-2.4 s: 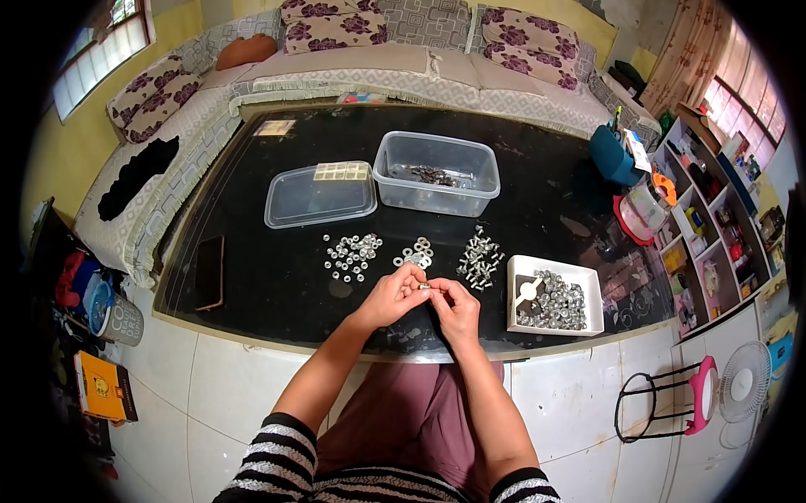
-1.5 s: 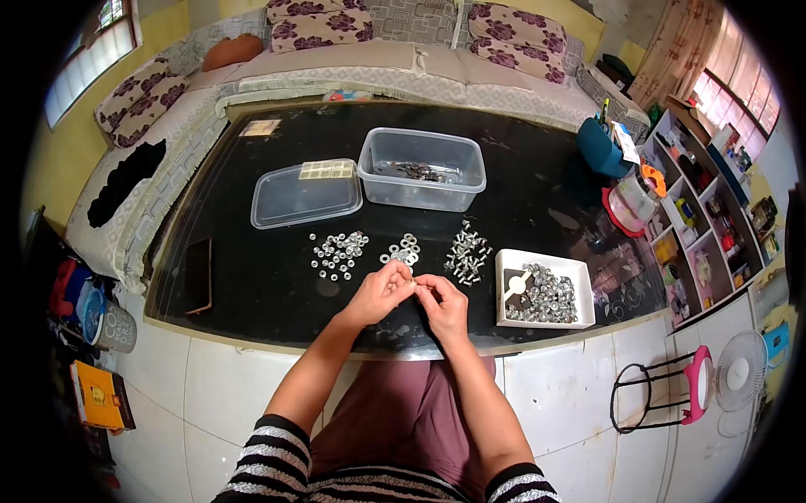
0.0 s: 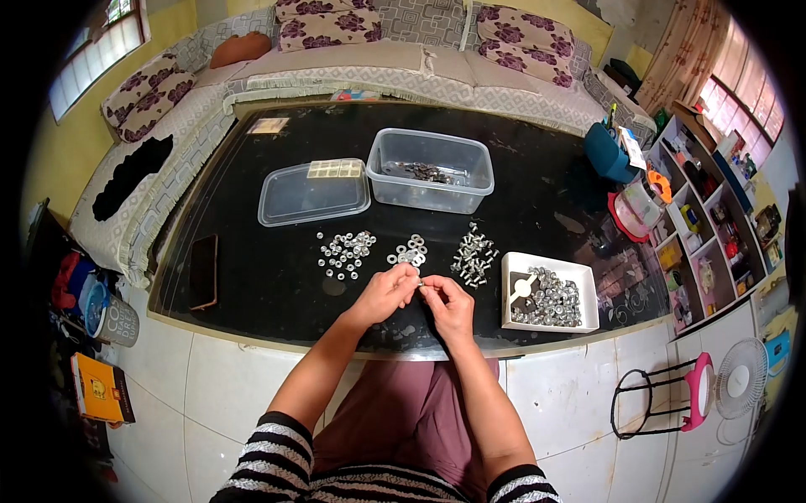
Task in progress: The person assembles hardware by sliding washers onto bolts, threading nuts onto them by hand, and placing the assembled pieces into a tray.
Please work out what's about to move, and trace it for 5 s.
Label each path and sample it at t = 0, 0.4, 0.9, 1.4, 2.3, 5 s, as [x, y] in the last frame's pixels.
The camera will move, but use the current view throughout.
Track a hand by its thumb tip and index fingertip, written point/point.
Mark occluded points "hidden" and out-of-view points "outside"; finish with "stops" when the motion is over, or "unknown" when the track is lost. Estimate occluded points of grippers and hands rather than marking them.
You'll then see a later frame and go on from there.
small silver nut: [417, 282] [417, 282] [417, 281] [390, 270] [324, 241] hidden
left hand: [414, 276]/[413, 286] [416, 278]/[410, 292] [415, 274]/[411, 289] [389, 270]/[387, 265] [323, 243]/[318, 235] unknown
right hand: [424, 288]/[427, 281] [422, 288]/[426, 281] [426, 286]/[428, 280] [424, 288]/[429, 281] [424, 289]/[428, 283] [516, 311]/[520, 309]

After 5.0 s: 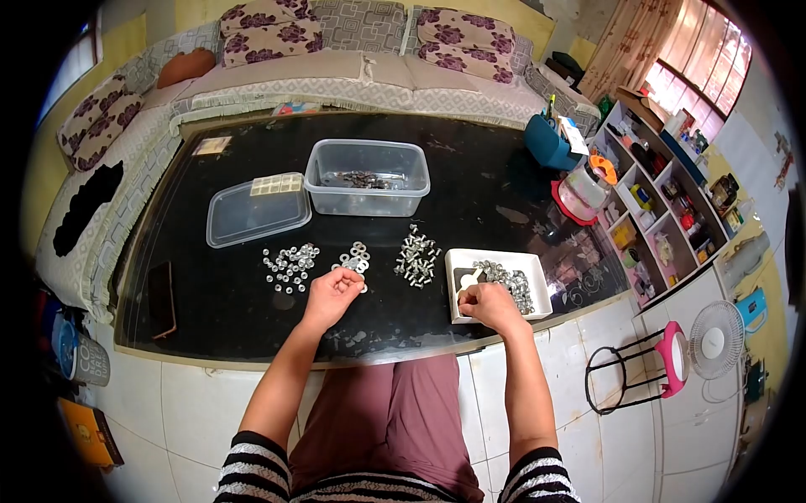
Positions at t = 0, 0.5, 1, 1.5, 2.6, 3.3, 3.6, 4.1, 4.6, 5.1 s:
small silver bolt: hidden [429, 275] [367, 284] [370, 285] [366, 290] stops
right hand: [464, 307]/[468, 304] [436, 275]/[433, 269] [375, 284]/[372, 277] [374, 288]/[374, 286] [370, 293]/[370, 290] stops

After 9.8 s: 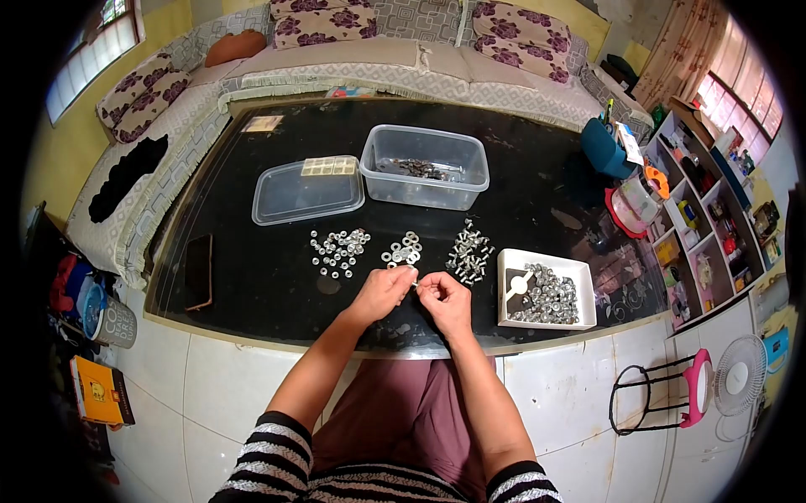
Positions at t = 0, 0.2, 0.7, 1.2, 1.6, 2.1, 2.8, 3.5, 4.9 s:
small silver bolt: [419, 283] [419, 283] [417, 283] [417, 285] [418, 283] [418, 285] [420, 281] [420, 286] [450, 274]
small silver nut: [413, 282] [413, 281] [413, 281] [413, 281] [413, 278] [334, 241] hidden hidden hidden
flat silver washer: hidden hidden hidden hidden hidden [417, 283] [419, 281] [416, 285] [398, 258]
left hand: [414, 277]/[407, 286] [414, 273]/[411, 282] [412, 271]/[406, 287] [413, 273]/[404, 288] [413, 274]/[406, 275] [330, 244]/[330, 238] [345, 256]/[347, 242] [415, 294]/[420, 277] [392, 265]/[395, 255]

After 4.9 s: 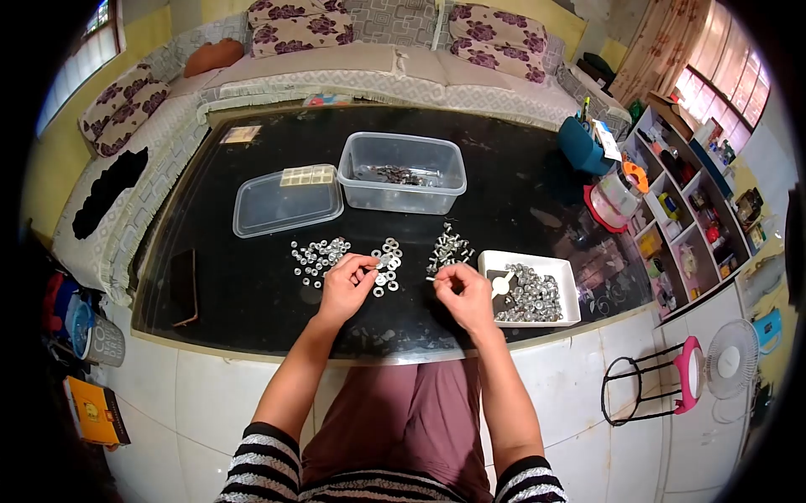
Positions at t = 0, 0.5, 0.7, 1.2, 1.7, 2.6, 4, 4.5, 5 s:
small silver bolt: [431, 279] [434, 246] [427, 242] stops
silver bolt with washer and nut: hidden hidden hidden hidden hidden [493, 297] [397, 286] stops
left hand: [374, 272]/[376, 262] [374, 272]/[377, 262] [374, 272]/[376, 263] [374, 273]/[378, 267] [375, 274]/[377, 269] [375, 275]/[378, 270] [393, 291]/[391, 284] stops
right hand: [440, 282]/[442, 278] [445, 246]/[447, 244] [436, 241]/[439, 241] [475, 243]/[475, 237] [502, 285]/[503, 279] [498, 302]/[496, 293] [400, 287]/[398, 279] stops

